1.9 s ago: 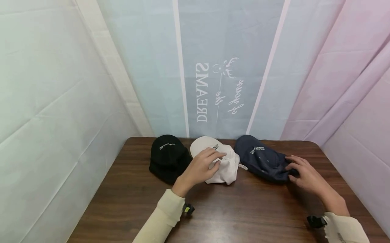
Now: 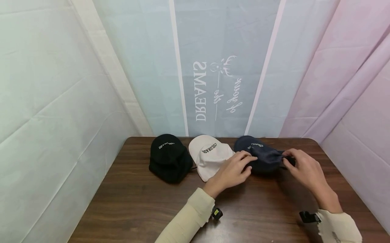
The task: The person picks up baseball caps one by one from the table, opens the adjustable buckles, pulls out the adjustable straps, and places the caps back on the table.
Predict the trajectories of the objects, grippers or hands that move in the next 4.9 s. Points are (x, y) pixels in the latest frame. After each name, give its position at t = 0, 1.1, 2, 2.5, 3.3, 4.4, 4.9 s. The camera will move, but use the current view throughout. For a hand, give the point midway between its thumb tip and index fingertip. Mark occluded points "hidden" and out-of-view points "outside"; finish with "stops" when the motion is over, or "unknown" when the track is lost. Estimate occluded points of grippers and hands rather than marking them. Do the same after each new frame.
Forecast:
navy blue baseball cap: (261, 156) (258, 155) (256, 155) (254, 150) (254, 151) (251, 168) (238, 176)
left hand: (258, 164) (260, 163) (250, 154) (246, 148) (243, 145) (236, 145) (225, 146)
right hand: (290, 160) (281, 156) (269, 160) (265, 163) (268, 154) (269, 149) (257, 154)

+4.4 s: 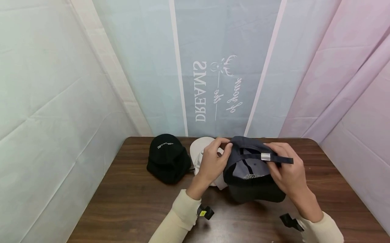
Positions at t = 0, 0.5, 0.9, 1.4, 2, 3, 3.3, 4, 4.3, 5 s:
navy blue baseball cap: (252, 169) (238, 177) (227, 178) (222, 179) (225, 187) (228, 189) stops
left hand: (236, 145) (226, 147) (216, 146) (211, 145) (230, 152) (234, 152) (233, 153) (232, 153) (231, 153) (224, 146)
right hand: (270, 150) (258, 155) (256, 161) (250, 157) (243, 157) (237, 153) (236, 155) (235, 158) (236, 159) (239, 158)

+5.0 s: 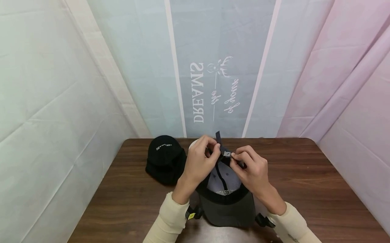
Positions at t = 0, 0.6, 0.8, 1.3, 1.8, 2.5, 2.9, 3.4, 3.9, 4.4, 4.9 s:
left hand: (221, 147) (224, 149) (225, 152) (228, 157) (224, 159) (227, 157) (232, 156) (230, 157) (226, 156) (224, 154) (221, 156)

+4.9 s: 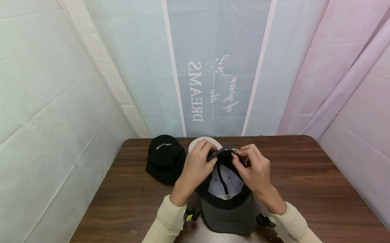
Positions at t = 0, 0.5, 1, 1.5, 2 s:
navy blue baseball cap: (226, 194) (225, 193) (220, 186) (231, 178) (241, 162)
left hand: (220, 154) (215, 150) (208, 145) (213, 146) (222, 151)
right hand: (240, 155) (235, 160) (236, 173) (252, 173) (266, 156)

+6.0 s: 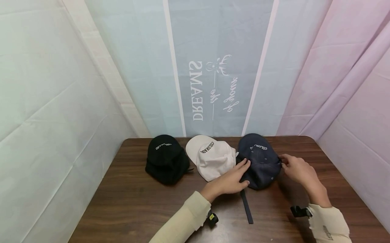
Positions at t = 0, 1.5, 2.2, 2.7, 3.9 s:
navy blue baseball cap: (259, 161) (263, 154) stops
left hand: (254, 172) (216, 158) (218, 160) (212, 152) (209, 149)
right hand: (287, 162) (233, 157) (223, 154) (226, 156) (241, 155)

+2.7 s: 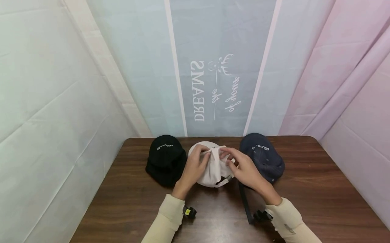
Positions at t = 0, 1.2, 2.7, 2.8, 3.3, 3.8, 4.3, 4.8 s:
white baseball cap: (213, 165) (215, 156) (229, 167) (229, 175) (230, 184) (229, 195) stops
left hand: (213, 153) (211, 149) (224, 155) stops
right hand: (228, 156) (243, 156) (242, 151) (240, 152) (236, 155) (232, 156) (231, 158) (230, 159)

